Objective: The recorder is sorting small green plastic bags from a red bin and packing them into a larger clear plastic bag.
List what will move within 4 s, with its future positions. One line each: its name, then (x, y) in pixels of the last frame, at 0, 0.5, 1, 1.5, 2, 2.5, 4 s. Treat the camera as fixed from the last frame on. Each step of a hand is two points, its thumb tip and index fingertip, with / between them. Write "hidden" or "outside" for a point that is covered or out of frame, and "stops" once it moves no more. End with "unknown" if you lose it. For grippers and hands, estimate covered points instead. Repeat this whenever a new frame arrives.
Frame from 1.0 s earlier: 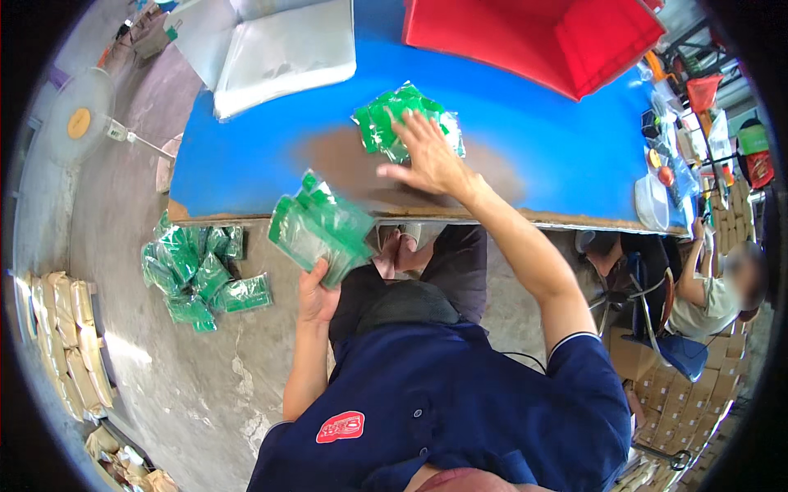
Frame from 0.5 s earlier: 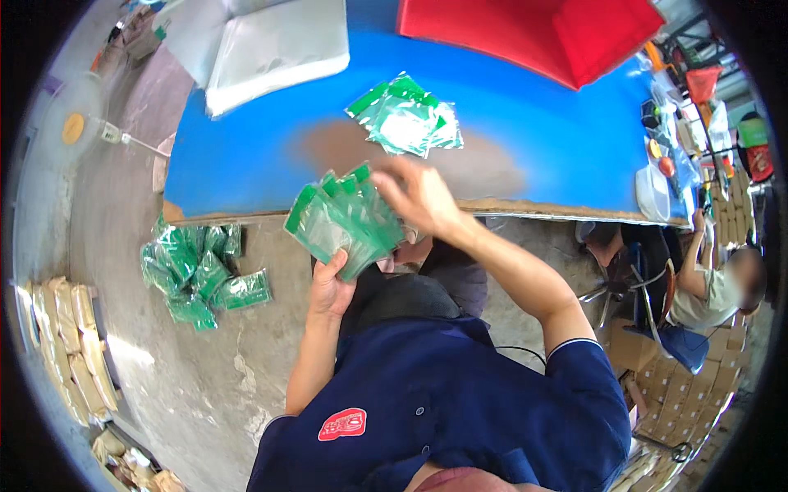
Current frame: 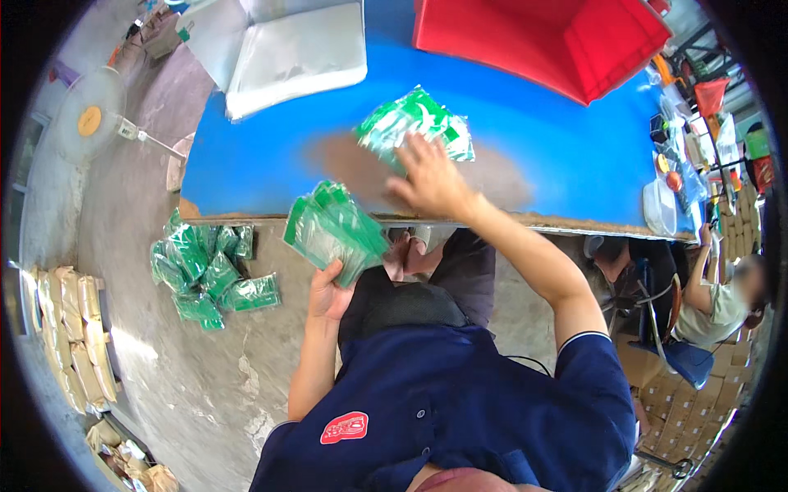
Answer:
stack of green plastic bags: (334, 231) (322, 250) (336, 229) (322, 225) (344, 234) (324, 182) (417, 182)
small green plastic bag: (392, 135) (359, 189) (363, 212) hidden hidden hidden hidden
small pile of green plastic bags: (431, 125) (431, 125) (431, 125) (428, 137) (390, 194) hidden hidden
left hand: (341, 260)/(340, 236) (324, 283)/(324, 250) (334, 267)/(331, 236) (324, 262)/(325, 236) (347, 269)/(353, 241) (329, 220)/(325, 189) (419, 207)/(415, 168)
right hand: (391, 188)/(389, 157) (380, 228)/(368, 183) (374, 173)/(383, 154) (388, 181)/(395, 156) (404, 212)/(398, 187) (364, 224)/(382, 131) (439, 175)/(441, 150)

